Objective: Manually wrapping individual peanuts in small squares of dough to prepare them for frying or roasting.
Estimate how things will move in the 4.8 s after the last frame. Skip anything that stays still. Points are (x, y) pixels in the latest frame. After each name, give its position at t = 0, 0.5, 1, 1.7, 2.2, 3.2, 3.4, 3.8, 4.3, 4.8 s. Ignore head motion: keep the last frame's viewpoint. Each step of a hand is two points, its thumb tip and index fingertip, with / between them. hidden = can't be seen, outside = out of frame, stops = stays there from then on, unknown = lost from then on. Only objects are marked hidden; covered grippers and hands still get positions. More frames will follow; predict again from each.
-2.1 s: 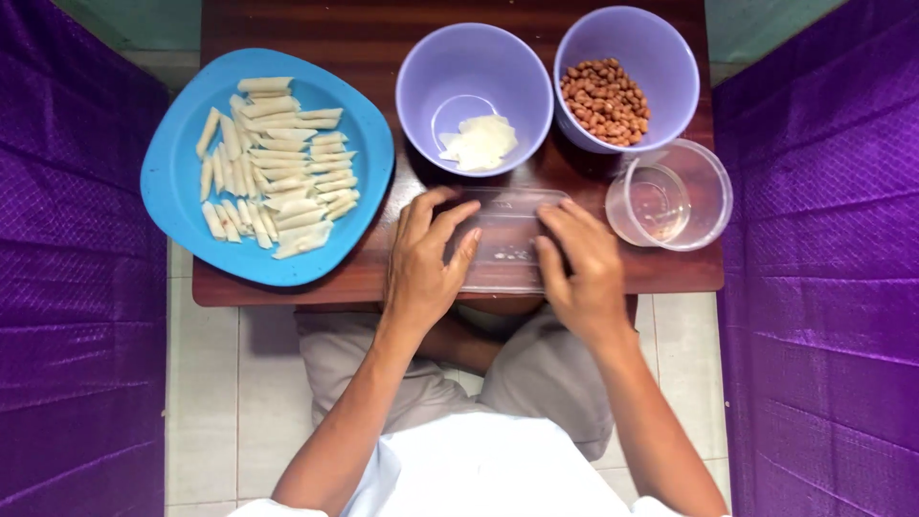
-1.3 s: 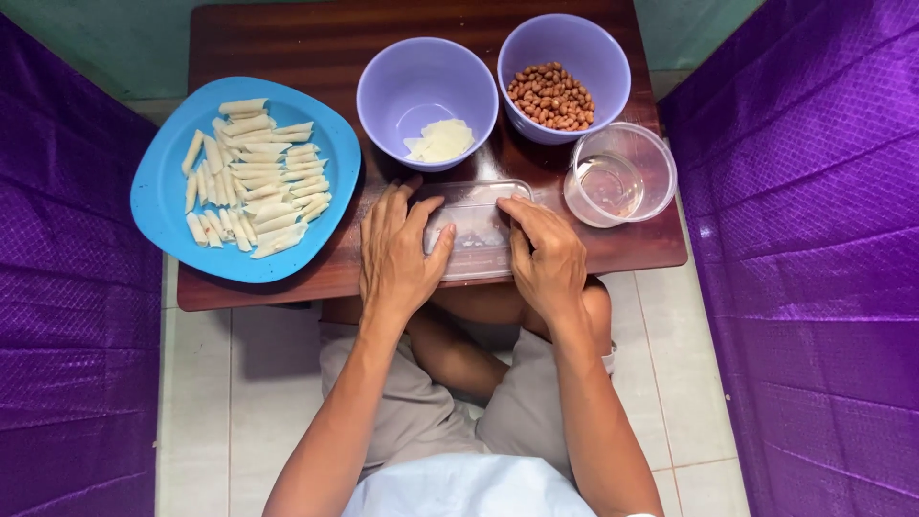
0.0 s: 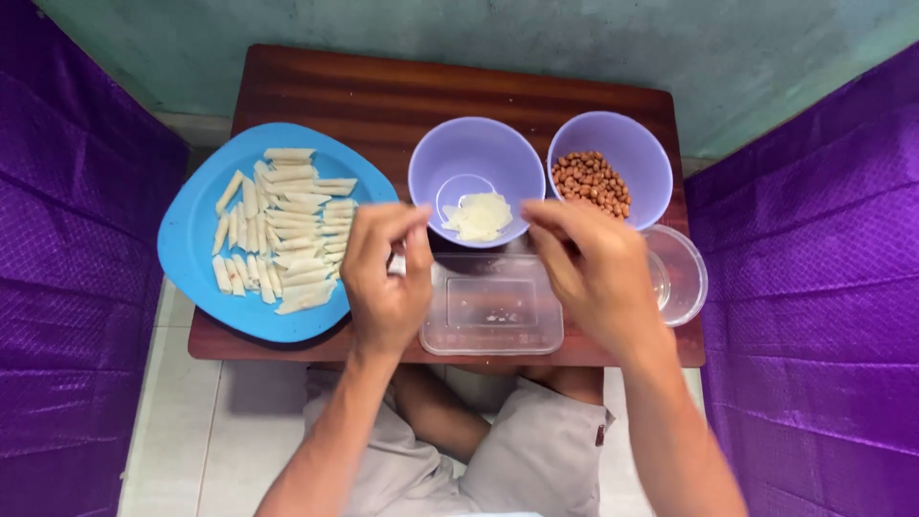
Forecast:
small white dough square: hidden hidden hidden (493, 235) (526, 318) (510, 314) (514, 315) (524, 318) (528, 326) (528, 349)
left hand: (423, 220)/(433, 204) (430, 119)/(445, 103) (428, 127)/(441, 114) (486, 228)/(483, 222) (505, 322)/(509, 322) (481, 315)/(487, 313) (486, 317)/(492, 315) (501, 324)/(501, 322) (510, 339)/(507, 323) (520, 351)/(515, 315)
right hand: (533, 225)/(519, 213) (471, 210)/(467, 195) (473, 168)/(474, 174) (515, 231)/(494, 193) (559, 322)/(570, 280) (547, 326)/(569, 279) (542, 330)/(570, 281) (552, 329)/(586, 282) (554, 336)/(589, 284) (538, 348)/(579, 286)

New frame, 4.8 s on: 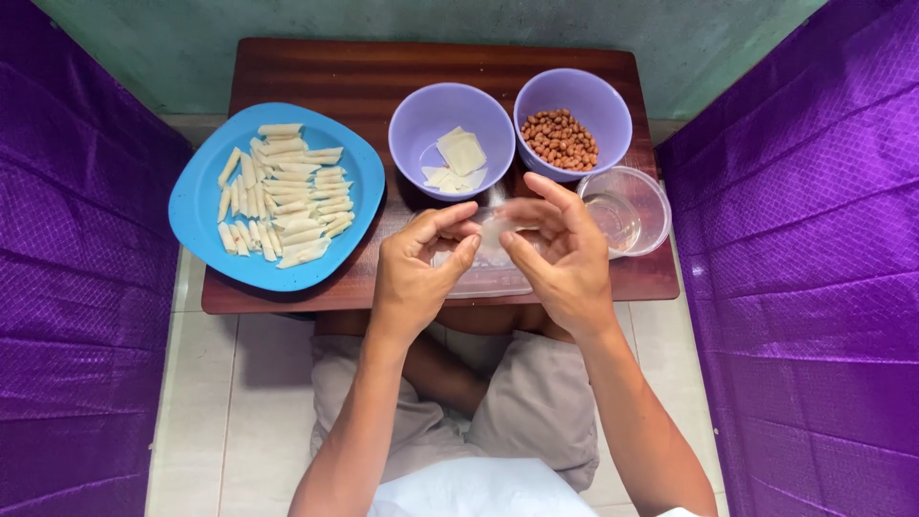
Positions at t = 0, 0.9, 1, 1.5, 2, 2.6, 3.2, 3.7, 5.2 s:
small white dough square: (491, 238) (468, 250) (466, 251) (472, 239) (485, 246) (487, 238) (488, 226) (488, 226) (469, 242)
left hand: (484, 241)/(477, 208) (459, 210)/(453, 172) (458, 203)/(452, 166) (460, 222)/(446, 224) (480, 229)/(474, 244) (484, 226)/(480, 236) (545, 159)/(552, 147) (539, 159)/(546, 158) (464, 263)/(465, 263)
right hand: (500, 237)/(529, 174) (481, 252)/(482, 213) (481, 253)/(483, 214) (483, 240)/(489, 239) (513, 228)/(500, 242) (516, 237)/(513, 228) (553, 159)/(548, 140) (596, 129)/(587, 127) (479, 256)/(469, 254)

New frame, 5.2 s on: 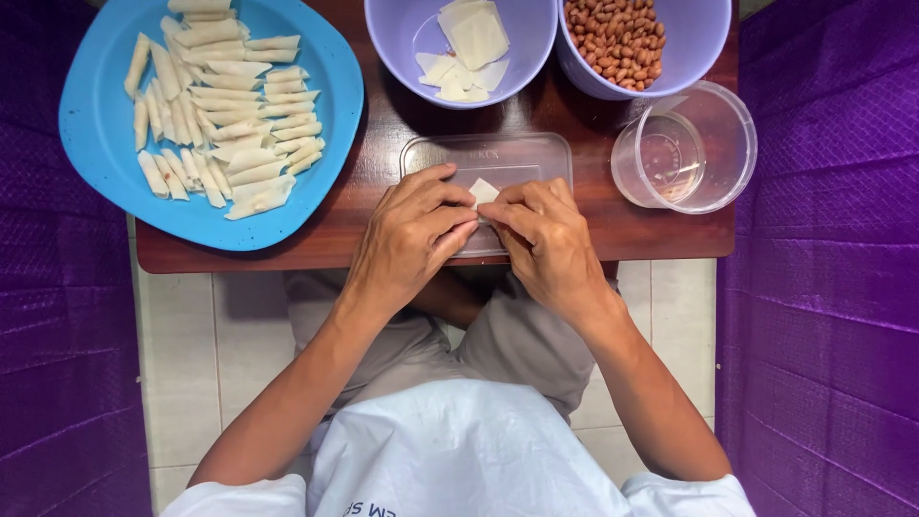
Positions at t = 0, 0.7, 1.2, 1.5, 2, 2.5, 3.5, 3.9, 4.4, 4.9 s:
left hand: (474, 222)/(475, 220) (472, 218)/(470, 215) (475, 212)/(476, 216) (475, 209)/(474, 212) (479, 212)/(477, 210) (478, 208)/(475, 208) (480, 204)/(477, 204) (478, 202)/(473, 202) (474, 202)/(469, 204) (468, 194)/(466, 187)
right hand: (495, 214)/(482, 212) (484, 214)/(474, 195) (491, 215)/(483, 213) (489, 217)/(484, 219) (487, 206)/(490, 209) (484, 206)/(486, 205) (489, 198)/(491, 198) (489, 194)/(493, 196) (487, 196)/(493, 199) (484, 186)/(489, 185)

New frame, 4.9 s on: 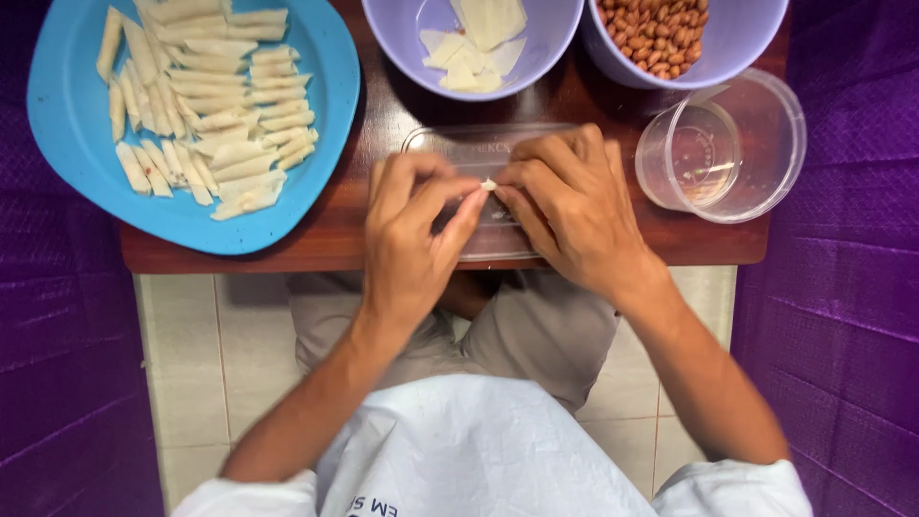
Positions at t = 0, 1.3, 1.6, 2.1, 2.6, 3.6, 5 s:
small white dough square: (488, 185) (629, 205) (635, 213) (619, 221) (608, 224) (362, 230) (223, 157)
left hand: (482, 190)/(480, 182) (633, 203)/(630, 226) (634, 217)/(636, 229) (618, 226)/(624, 232) (610, 228)/(609, 231) (362, 245)/(353, 237) (205, 245)/(171, 214)
right hand: (499, 180)/(506, 179) (786, 148)/(718, 157) (778, 260)/(676, 211) (721, 270)/(676, 232) (637, 252)/(697, 195) (387, 257)/(414, 126) (249, 143)/(164, 24)

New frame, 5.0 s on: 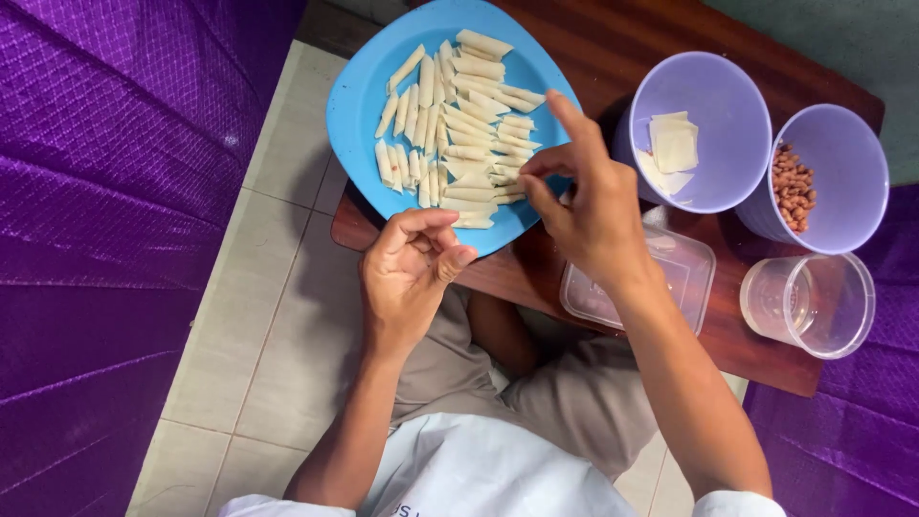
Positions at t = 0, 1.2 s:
left hand: (472, 254)/(453, 219) (642, 238)/(646, 227)
right hand: (528, 188)/(554, 96) (686, 186)/(696, 151)

